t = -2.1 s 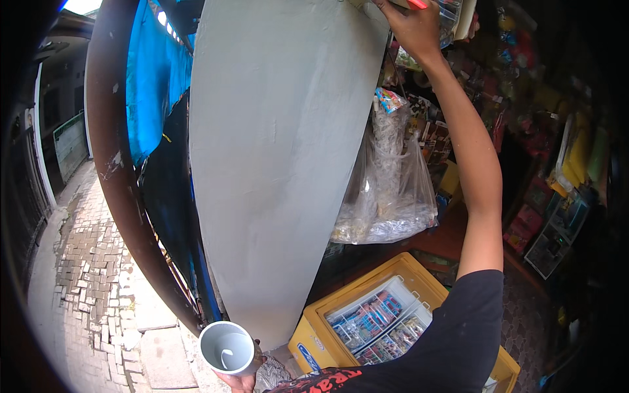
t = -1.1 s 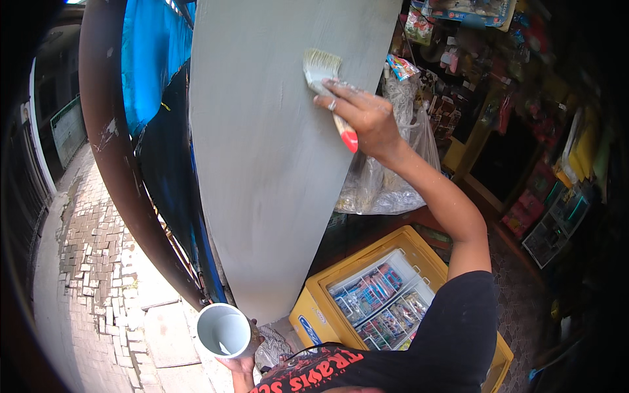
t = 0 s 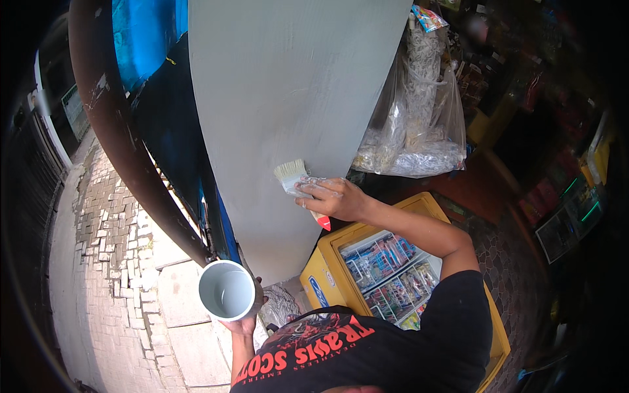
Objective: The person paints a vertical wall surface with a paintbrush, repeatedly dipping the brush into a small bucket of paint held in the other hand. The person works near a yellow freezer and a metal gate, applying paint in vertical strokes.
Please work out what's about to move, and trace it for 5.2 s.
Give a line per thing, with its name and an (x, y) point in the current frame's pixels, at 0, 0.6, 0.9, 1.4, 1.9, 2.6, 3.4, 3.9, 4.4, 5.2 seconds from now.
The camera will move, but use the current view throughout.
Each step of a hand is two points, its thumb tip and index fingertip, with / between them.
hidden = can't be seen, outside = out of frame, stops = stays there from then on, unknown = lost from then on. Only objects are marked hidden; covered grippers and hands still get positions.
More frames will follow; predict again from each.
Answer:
paintbrush with red-tipped wooden handle: (302, 192) (273, 209) (221, 250) (191, 281) (207, 277) (227, 256) (223, 260) (227, 258) (211, 332) (207, 316)
small gray paint bucket: (228, 291) (236, 295) (216, 336) (195, 357) (202, 337) (213, 333) (211, 330) (216, 323) (225, 324) (225, 315)
left hand: (204, 301)/(229, 275) (219, 324)/(222, 301) (216, 366)/(210, 343) (202, 384)/(192, 363) (201, 365)/(195, 343) (207, 359)/(205, 337) (204, 358)/(201, 335) (207, 352)/(206, 328) (206, 349)/(211, 319) (204, 338)/(210, 313)
right hand: (309, 192)/(301, 189) (288, 200)/(278, 194) (226, 242)/(217, 237) (194, 267)/(183, 262) (210, 264)/(201, 262) (235, 243)/(222, 238) (232, 248)/(218, 243) (236, 246)/(223, 242) (214, 337)/(205, 331) (214, 322)/(203, 319)

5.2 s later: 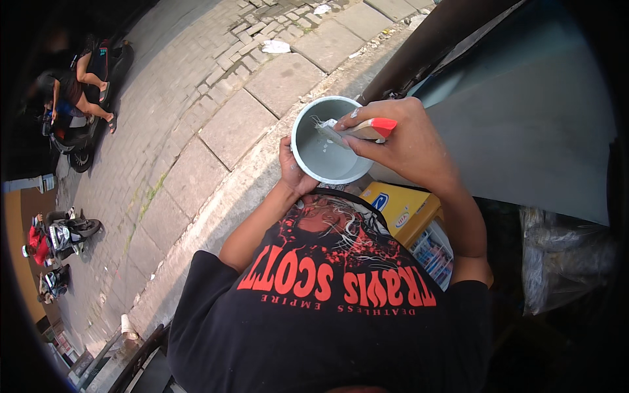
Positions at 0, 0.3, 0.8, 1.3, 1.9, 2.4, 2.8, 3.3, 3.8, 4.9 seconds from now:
paintbrush with red-tipped wooden handle: (351, 131) (331, 145) (389, 126) (396, 140) (389, 151) (412, 157) (415, 150) (399, 153) (403, 161) (394, 158)
small gray paint bucket: (332, 140) (343, 142) (337, 134) (344, 142) (319, 135) (344, 138) (368, 138) (344, 141) (347, 148) (333, 140)
left hand: (289, 131)/(323, 124) (299, 133)/(334, 128) (292, 137)/(322, 125) (296, 138)/(326, 131) (299, 127)/(339, 132) (319, 121)/(358, 127) (325, 133)/(355, 129) (306, 133)/(339, 129) (309, 136)/(342, 134) (306, 130)/(339, 128)
right hand: (349, 143)/(342, 127) (336, 151)/(329, 138) (400, 126)/(403, 112) (409, 140)/(407, 129) (395, 145)/(395, 138) (419, 155)/(422, 149) (428, 153)/(427, 146) (410, 153)/(413, 145) (413, 161)/(418, 154) (404, 160)/(405, 152)

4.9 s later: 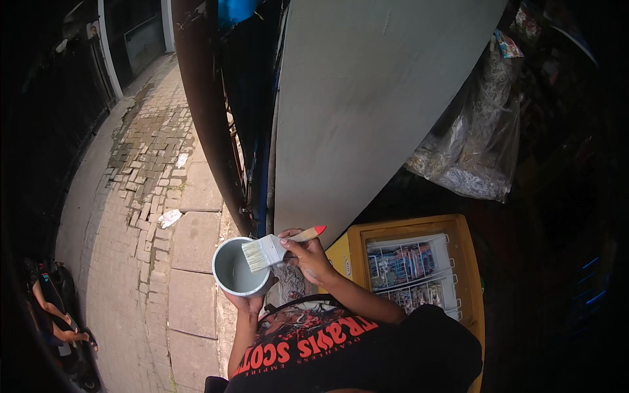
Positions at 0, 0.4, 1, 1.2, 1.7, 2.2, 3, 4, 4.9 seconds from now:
paintbrush with red-tipped wooden handle: (277, 247) (284, 241) (339, 198) (441, 110) (542, 29) (475, 88) (429, 108) (296, 235) (219, 272)
small gray paint bucket: (242, 267) (239, 263) (246, 253) (251, 255) (260, 256) (261, 252) (243, 258) (233, 290) (201, 356)
left hand: (220, 274)/(239, 255) (222, 269)/(249, 250) (228, 262)/(254, 245) (230, 263)/(257, 245) (237, 259)/(266, 242) (238, 256)/(267, 241) (218, 265)/(248, 244) (212, 312)/(222, 290) (201, 381)/(191, 356)
right hand: (283, 242)/(281, 236) (288, 238)/(286, 231) (345, 194)/(344, 187) (448, 112)/(449, 105) (530, 2)/(535, 3) (472, 85)/(478, 81) (433, 120)/(428, 112) (295, 233)/(294, 227) (220, 268)/(216, 262)

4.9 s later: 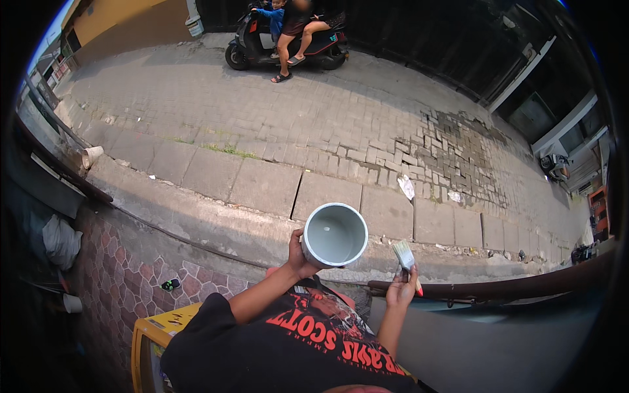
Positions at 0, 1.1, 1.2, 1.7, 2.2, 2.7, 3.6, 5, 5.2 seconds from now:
paintbrush with red-tipped wooden handle: (408, 266) (493, 392) outside hidden (499, 391) outside (491, 382) hidden hidden
small gray paint bucket: (334, 236) (380, 255) (378, 257) (374, 245) (374, 248) (380, 248) (378, 235) (366, 236) (365, 239)
left hand: (301, 225)/(333, 223) (353, 238)/(378, 244) (354, 236)/(378, 245) (366, 231)/(391, 244) (363, 228)/(391, 247) (371, 231)/(397, 244) (368, 221)/(394, 234) (357, 222)/(382, 234) (357, 226)/(381, 238)
right hand: (415, 269)/(415, 263) outside/(493, 391) outside/(494, 390) unknown

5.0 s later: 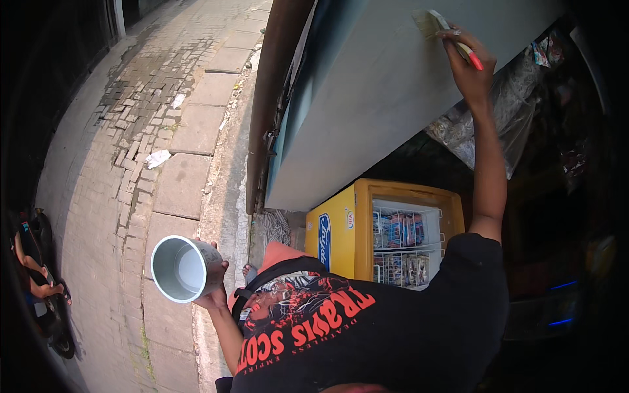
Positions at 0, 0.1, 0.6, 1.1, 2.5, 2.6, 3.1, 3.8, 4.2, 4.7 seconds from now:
paintbrush with red-tipped wooden handle: (450, 35) (480, 18) (321, 140) (417, 20) hidden hidden (367, 49) (294, 176) (327, 255) (357, 279)
small gray paint bucket: (184, 269) (188, 267) (185, 273) (192, 273) (191, 249) (192, 242) (193, 230) (186, 251) (243, 225) (296, 243)
left hand: (170, 282)/(181, 247) (174, 281)/(186, 246) (173, 290)/(180, 255) (179, 291)/(184, 256) (169, 265)/(185, 236) (171, 257)/(186, 225) (169, 242)/(191, 213) (167, 263)/(191, 228) (218, 230)/(257, 212) (263, 250)/(304, 236)
right hand: (442, 46)/(439, 37) (472, 19)/(467, 9) (324, 146)/(319, 143) (413, 33)/(404, 23) unknown

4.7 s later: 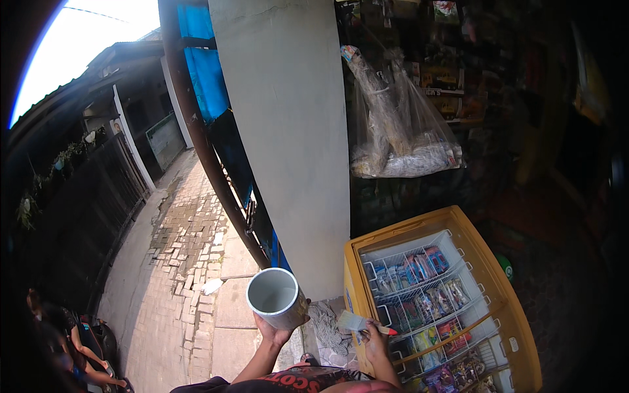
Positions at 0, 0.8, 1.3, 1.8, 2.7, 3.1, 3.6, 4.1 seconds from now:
paintbrush with red-tipped wooden handle: (365, 325) (359, 316) (320, 272) (271, 268) (274, 245) (285, 243) (306, 225) (295, 242)
small gray paint bucket: (275, 296) (266, 313) (282, 304) (293, 289) (294, 264) (299, 262) (293, 253) (293, 263)
left hand: (252, 302)/(279, 289) (247, 319)/(276, 302) (257, 306)/(283, 298) (268, 282)/(288, 279) (268, 263)/(286, 259) (275, 260)/(296, 255) (269, 254)/(291, 248) (271, 263)/(293, 258)
right hand: (367, 324)/(369, 320) (363, 315)/(361, 312) (320, 270)/(323, 261) (271, 273)/(269, 267) (275, 250)/(274, 244) (287, 247)/(286, 243) (305, 221)/(307, 217) (295, 244)/(295, 239)

